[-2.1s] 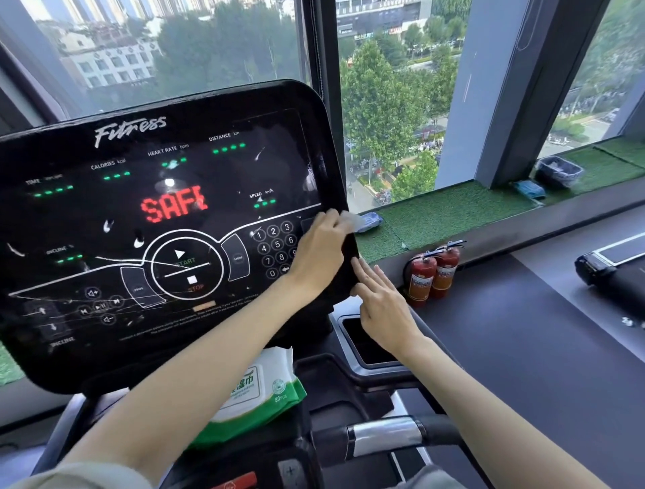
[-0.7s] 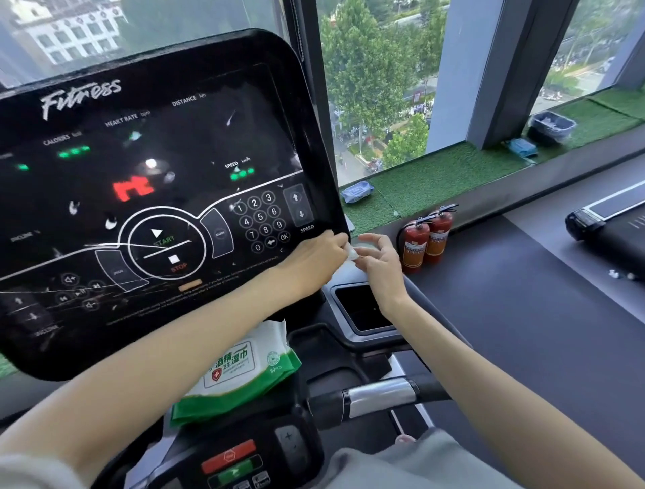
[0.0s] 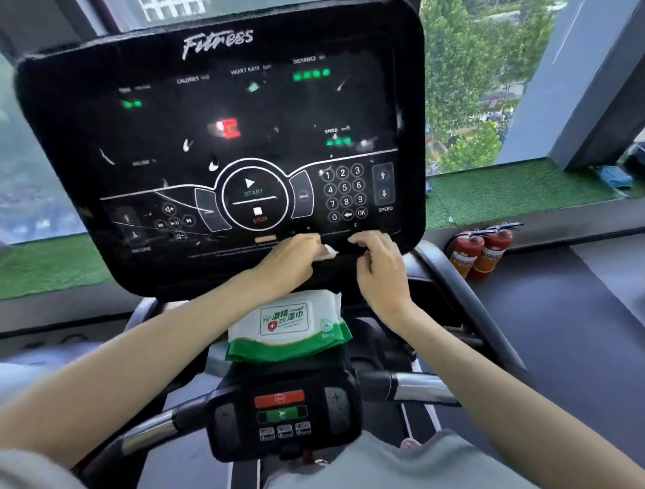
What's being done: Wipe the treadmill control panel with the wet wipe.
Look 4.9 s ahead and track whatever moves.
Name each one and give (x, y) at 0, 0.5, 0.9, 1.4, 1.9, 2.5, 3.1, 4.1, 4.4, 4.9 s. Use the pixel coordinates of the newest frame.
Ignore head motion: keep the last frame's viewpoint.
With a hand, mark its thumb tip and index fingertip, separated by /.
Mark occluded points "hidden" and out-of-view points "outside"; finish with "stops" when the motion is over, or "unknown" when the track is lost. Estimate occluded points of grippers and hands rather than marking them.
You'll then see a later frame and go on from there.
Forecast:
folded white wet wipe: (326, 252) (223, 266) (159, 281) (77, 284) (145, 197) (70, 99) (48, 105) (104, 146) (79, 158) (123, 136)
left hand: (296, 258)/(327, 254) (195, 269)/(221, 270) (140, 284)/(160, 286) (58, 288)/(77, 287) (118, 192)/(137, 184) (79, 116)/(86, 113) (64, 129)/(62, 103) (113, 165)/(106, 142) (95, 174)/(85, 152) (127, 156)/(125, 134)
right hand: (368, 259)/(351, 241) (270, 281)/(251, 267) (232, 286)/(212, 273) (209, 281)/(189, 271) (151, 184)/(161, 190) (202, 164)/(188, 128) (197, 151)/(197, 115) (220, 164)/(200, 116) (223, 160)/(199, 113) (220, 158)/(196, 113)

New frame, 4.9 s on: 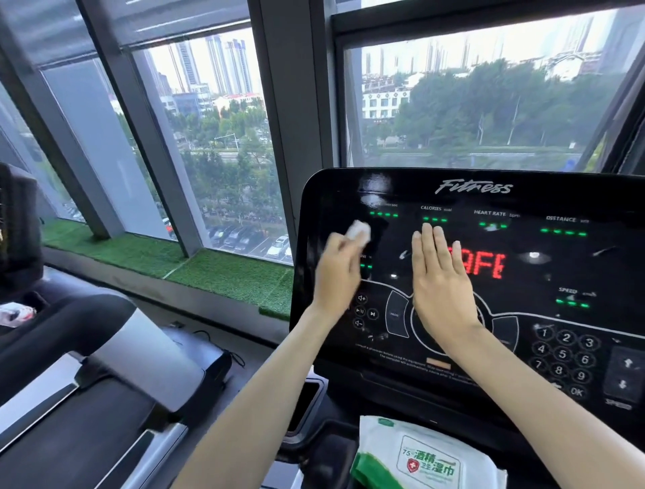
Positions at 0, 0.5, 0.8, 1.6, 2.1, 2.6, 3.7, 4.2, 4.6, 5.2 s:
folded white wet wipe: (358, 233) (393, 220) (404, 222) (386, 210) (367, 208) (408, 208) (490, 234) (475, 208) (460, 205) (499, 209)
left hand: (354, 248)/(360, 232) (385, 236)/(399, 217) (395, 238)/(410, 217) (388, 227)/(395, 207) (373, 219)/(374, 204) (401, 226)/(413, 201) (472, 253)/(498, 232) (463, 226)/(486, 207) (450, 230)/(467, 208) (492, 233)/(515, 210)
right hand: (431, 275)/(426, 233) (430, 273)/(425, 233) (460, 288)/(448, 239) (445, 282)/(460, 244) (446, 281)/(460, 243) (448, 281)/(460, 244) (509, 294)/(516, 260) (509, 297)/(514, 260) (522, 294)/(532, 258) (543, 302)/(548, 267)

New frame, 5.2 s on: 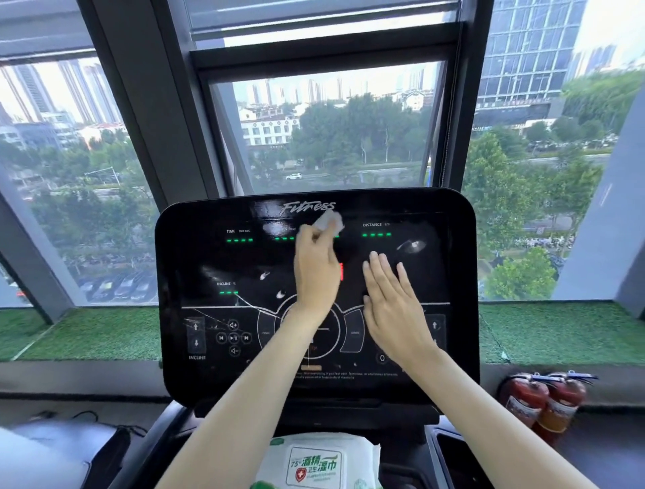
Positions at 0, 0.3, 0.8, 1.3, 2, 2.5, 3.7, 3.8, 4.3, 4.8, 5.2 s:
folded white wet wipe: (329, 223) (343, 224) (351, 212) (382, 222) (425, 236) (425, 217) (417, 255) (436, 287) (430, 272) (375, 260) (322, 246)
left hand: (328, 243)/(341, 222) (338, 243)/(352, 221) (345, 233)/(359, 212) (367, 236)/(386, 218) (410, 247)/(425, 239) (409, 232)/(424, 226) (404, 276)/(422, 261) (414, 303)/(440, 293) (417, 294)/(434, 279) (359, 282)/(377, 264) (322, 272)/(330, 249)
right hand: (372, 293)/(373, 264) (372, 294)/(373, 265) (415, 293)/(413, 263) (420, 299)/(415, 271) (422, 303)/(416, 271) (449, 325)/(445, 291) (460, 344)/(447, 319) (460, 346)/(449, 314) (449, 348)/(434, 339) (437, 347)/(423, 336) (436, 348)/(422, 338)

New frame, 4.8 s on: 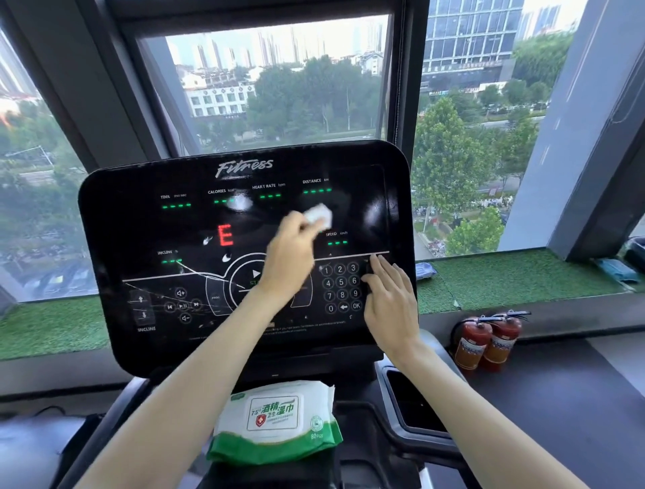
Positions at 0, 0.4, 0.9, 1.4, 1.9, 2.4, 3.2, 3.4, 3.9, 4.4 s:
folded white wet wipe: (317, 217) (263, 206) (312, 229) (209, 212) (201, 288) (151, 278) (205, 261) (100, 245) (180, 243) (296, 239)
left hand: (303, 239)/(320, 221) (266, 232)/(272, 209) (296, 247)/(310, 228) (208, 233)/(218, 222) (192, 278)/(209, 261) (151, 278)/(147, 271) (200, 263)/(205, 262) (89, 246)/(102, 249) (178, 251)/(184, 251) (285, 234)/(291, 230)
right hand: (377, 292)/(366, 284) (376, 293)/(365, 287) (365, 292)/(352, 281) (304, 291)/(288, 277) (193, 266)/(196, 250) (204, 279)/(203, 279) (250, 305)/(236, 280) (256, 308)/(239, 282) (283, 310)/(268, 281) (312, 299)/(302, 271)

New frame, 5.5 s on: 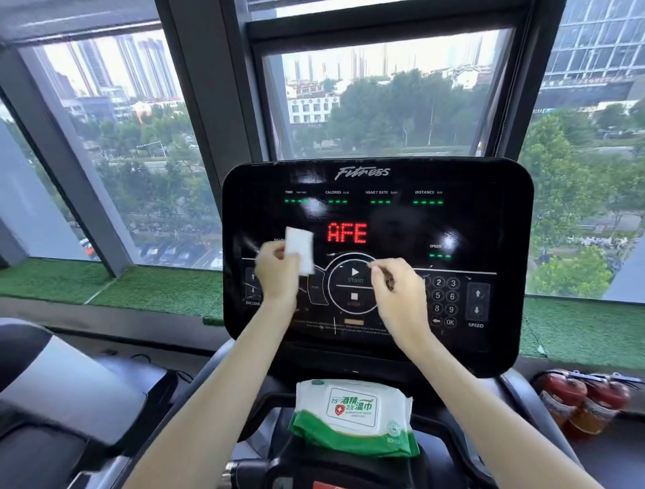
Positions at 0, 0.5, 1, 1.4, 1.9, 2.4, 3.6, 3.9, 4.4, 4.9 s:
folded white wet wipe: (299, 250) (299, 234) (316, 218) (330, 211) (402, 241) (416, 250) (437, 269) (439, 276) (437, 236) (480, 268)
left hand: (295, 258)/(293, 244) (299, 249)/(303, 246) (313, 229)/(319, 217) (331, 225)/(336, 215) (389, 251)/(398, 246) (397, 266)/(416, 256) (416, 281)/(438, 274) (420, 290)/(441, 282) (425, 256)/(441, 246) (442, 282)/(472, 277)
right hand: (375, 268)/(367, 269) (400, 314)/(396, 287) (401, 312)/(396, 289) (403, 314)/(397, 290) (426, 320)/(417, 295) (432, 323)/(424, 296) (449, 341)/(442, 314) (449, 342)/(442, 314) (460, 353)/(451, 317) (484, 366)/(484, 333)

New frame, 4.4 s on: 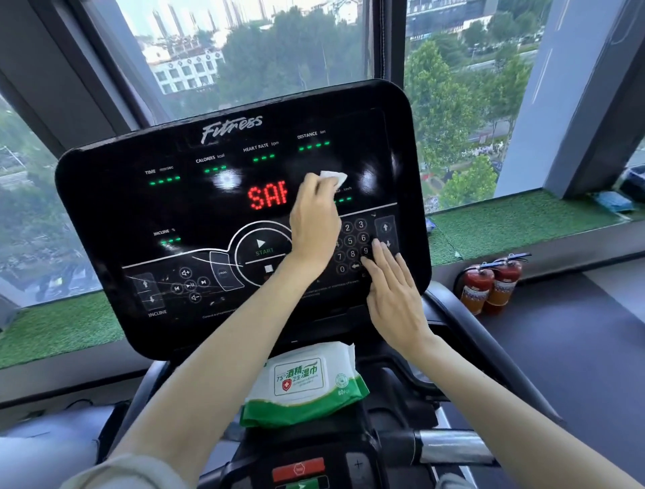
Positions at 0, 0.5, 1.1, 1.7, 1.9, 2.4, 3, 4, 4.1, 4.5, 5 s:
folded white wet wipe: (333, 180) (381, 203) (384, 179) (391, 211) (393, 221) (409, 278) (393, 274) (320, 239) (356, 278) (334, 268) (323, 281)
left hand: (326, 205)/(339, 190) (350, 227)/(376, 214) (362, 196)/(383, 189) (381, 267)/(398, 261) (368, 238)/(390, 229) (391, 285)/(403, 283) (372, 288)/(397, 280) (316, 261)/(326, 249) (333, 291)/(357, 280) (312, 285)/(331, 273) (302, 299)/(323, 283)
right hand: (382, 289)/(367, 258) (406, 293)/(400, 263) (408, 297)/(395, 278) (418, 300)/(403, 286) (417, 310)/(405, 300) (416, 312)/(405, 308) (416, 312)/(403, 305) (390, 323)/(378, 296) (388, 324)/(376, 296) (377, 324)/(365, 296) (364, 327)/(353, 296)

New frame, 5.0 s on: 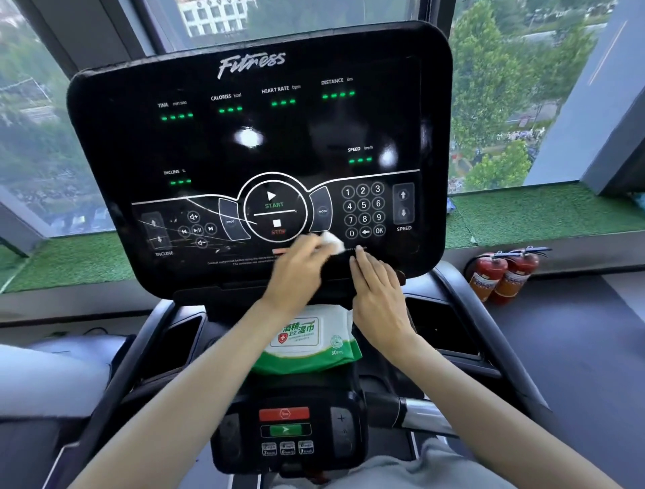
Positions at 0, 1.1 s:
folded white wet wipe: (331, 243) (196, 250)
left hand: (306, 258)/(330, 245) (190, 267)/(194, 255)
right hand: (365, 294)/(359, 263) (296, 299)/(284, 267)

